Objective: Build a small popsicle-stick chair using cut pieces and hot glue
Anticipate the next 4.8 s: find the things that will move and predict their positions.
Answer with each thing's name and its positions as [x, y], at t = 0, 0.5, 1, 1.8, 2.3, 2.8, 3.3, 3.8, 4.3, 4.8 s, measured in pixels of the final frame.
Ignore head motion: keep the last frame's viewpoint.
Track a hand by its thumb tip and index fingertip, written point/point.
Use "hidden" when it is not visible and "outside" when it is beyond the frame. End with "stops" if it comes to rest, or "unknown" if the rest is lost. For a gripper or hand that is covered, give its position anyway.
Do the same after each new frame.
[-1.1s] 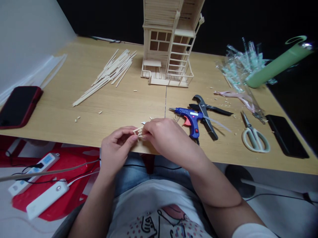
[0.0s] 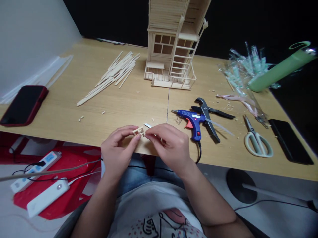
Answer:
small wooden stick chair: [139, 132] [137, 129] [126, 123] [124, 125] stops
short wooden stick piece: [144, 134] hidden hidden [157, 139] [158, 140] [157, 141] [162, 139] [157, 140] [158, 141] [159, 145]
blue hot glue gun: [192, 120] [192, 120] [192, 120] [193, 116] [180, 123] stops
black cutting pliers: [208, 116] [208, 116] [208, 116] [208, 116] [208, 116] [217, 113] [175, 148] [167, 151] [168, 152] [222, 120]
left hand: [140, 136]/[137, 133] [136, 135]/[134, 133] [128, 127]/[126, 123] [159, 140]/[154, 139] [157, 141]/[153, 140] [157, 142]/[153, 140] [163, 140]/[152, 138] [157, 142]/[146, 138] [159, 143]/[148, 140] [158, 147]/[150, 144]
right hand: [149, 133]/[144, 136] [142, 135]/[135, 133] [148, 132]/[148, 132] [188, 129]/[189, 122] [204, 118]/[215, 105] [224, 125]/[226, 110] [179, 174]/[170, 164] [170, 177]/[168, 171] [169, 175]/[172, 176] [210, 137]/[211, 140]

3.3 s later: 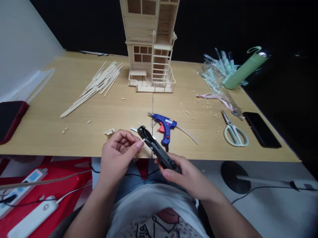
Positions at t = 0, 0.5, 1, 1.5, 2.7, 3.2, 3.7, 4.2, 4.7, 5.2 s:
short wooden stick piece: [143, 141] [140, 143] [141, 144] [141, 147] [114, 150] [113, 144] [112, 141] [112, 146] [113, 146] [111, 139]
black cutting pliers: [157, 148] [151, 152] [151, 153] [198, 118] [200, 115] [201, 117] stops
white-handled scissors: [233, 131] [233, 131] [233, 131] [233, 131] [233, 131] [232, 129] [203, 152] [136, 176] [135, 176] [122, 167]
left hand: [144, 142]/[134, 142] [140, 145]/[128, 142] [141, 145]/[131, 143] [140, 149]/[132, 147] [110, 155]/[110, 152] [111, 146]/[105, 140] [110, 144]/[104, 139] [110, 150]/[107, 146] [110, 151]/[107, 146] [110, 139]/[107, 125]
right hand: [159, 171]/[154, 164] [153, 176]/[153, 171] [152, 174]/[157, 175] [189, 134]/[192, 136] [203, 124]/[204, 119] [231, 135]/[236, 139] [191, 171]/[183, 166] [143, 197]/[136, 195] [138, 192]/[136, 192] [115, 175]/[128, 180]

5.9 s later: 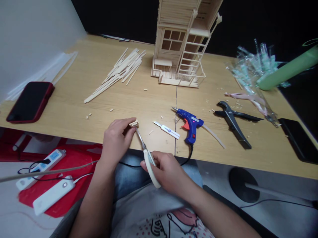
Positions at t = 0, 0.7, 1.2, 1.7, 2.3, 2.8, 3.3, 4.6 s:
short wooden stick piece: [137, 128] [135, 128] [135, 127] [144, 130] [144, 132] [153, 138] [158, 140] [166, 136]
black cutting pliers: [232, 119] [232, 119] [232, 119] [232, 119] [232, 119] [232, 119] [253, 105] [175, 151]
white-handled scissors: [148, 157] [148, 155] [148, 154] [171, 165] [275, 123] [291, 133] stops
left hand: [135, 127]/[137, 120] [134, 126]/[136, 121] [134, 127]/[136, 121] [139, 135]/[139, 131] [144, 133]/[141, 133] [154, 138]/[150, 140] [159, 140]/[156, 143] [167, 137]/[161, 141]
right hand: [140, 165]/[152, 171] [140, 163]/[153, 169] [139, 163]/[154, 168] [159, 177]/[170, 181] [249, 134]/[250, 137] [238, 127]/[250, 110] [246, 123]/[252, 108] [173, 171]/[171, 169]

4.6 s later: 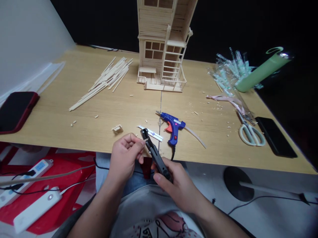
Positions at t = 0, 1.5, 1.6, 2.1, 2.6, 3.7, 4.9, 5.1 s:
short wooden stick piece: [146, 140] [146, 142] [146, 143] [146, 146] [145, 156] [137, 139] [135, 142] [136, 135]
black cutting pliers: [155, 154] [155, 152] [155, 153] [163, 144] [165, 128] [147, 154] [146, 151] [150, 147]
left hand: [146, 141]/[140, 145] [146, 142]/[140, 147] [146, 142]/[141, 147] [141, 150]/[144, 149] [140, 157]/[144, 153] [137, 139]/[132, 144] [137, 139]/[133, 145] [139, 138]/[134, 146]
right hand: [152, 174]/[152, 172] [154, 169]/[159, 174] [154, 169]/[159, 174] [151, 166]/[154, 163] [147, 151]/[152, 146] [146, 170]/[152, 162] [148, 165]/[152, 164] [151, 160]/[154, 163]

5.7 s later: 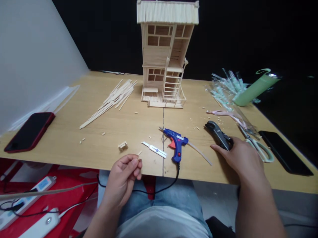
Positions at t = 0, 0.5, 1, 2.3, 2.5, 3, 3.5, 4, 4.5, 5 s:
short wooden stick piece: [139, 153] [134, 162] [129, 162] [127, 159] [125, 157] [129, 160] [129, 161] [129, 159] [126, 153] [125, 150]
white-handled scissors: [258, 147] [258, 147] [258, 147] hidden hidden [157, 209] [150, 201] [147, 196] [136, 184] [134, 181]
left hand: [141, 158]/[139, 161] [136, 165]/[132, 163] [129, 163]/[127, 161] [126, 160]/[124, 159] [125, 158]/[123, 159] [127, 163]/[126, 162] [126, 163]/[127, 164] [124, 162]/[123, 161] [126, 152]/[122, 137] [124, 150]/[124, 143]
right hand: [213, 142]/[226, 141] [214, 139]/[225, 131] [193, 143]/[189, 142] unknown

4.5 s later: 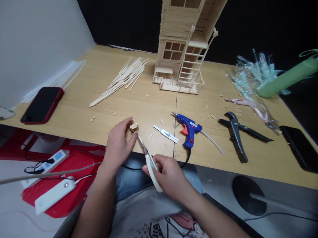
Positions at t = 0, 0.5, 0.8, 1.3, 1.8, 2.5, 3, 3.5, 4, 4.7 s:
short wooden stick piece: [138, 134] [137, 131] [137, 131] [137, 130] [137, 131] [136, 131] [137, 130] [152, 125] [210, 137] outside
blue hot glue gun: [189, 126] [189, 126] [189, 126] [189, 126] [189, 126] [189, 126] [189, 126] [189, 126] [189, 126] [192, 104]
white-handled scissors: [150, 163] [148, 160] [148, 159] [148, 157] [152, 156] [152, 156] [152, 155] [168, 162] [216, 174] [285, 181]
left hand: [136, 133]/[134, 119] [135, 132]/[135, 124] [135, 132]/[135, 125] [136, 131]/[135, 124] [137, 132]/[135, 125] [136, 131]/[136, 125] [136, 131]/[136, 125] [125, 129]/[119, 117] [190, 141]/[185, 137] [190, 118]/[184, 105]
right hand: [142, 168]/[153, 173] [139, 166]/[150, 171] [139, 164]/[151, 171] [140, 163]/[153, 171] [142, 161]/[157, 169] [144, 159]/[156, 168] [146, 158]/[157, 169] [158, 172]/[162, 170] [197, 173]/[198, 171] [257, 186]/[230, 174]

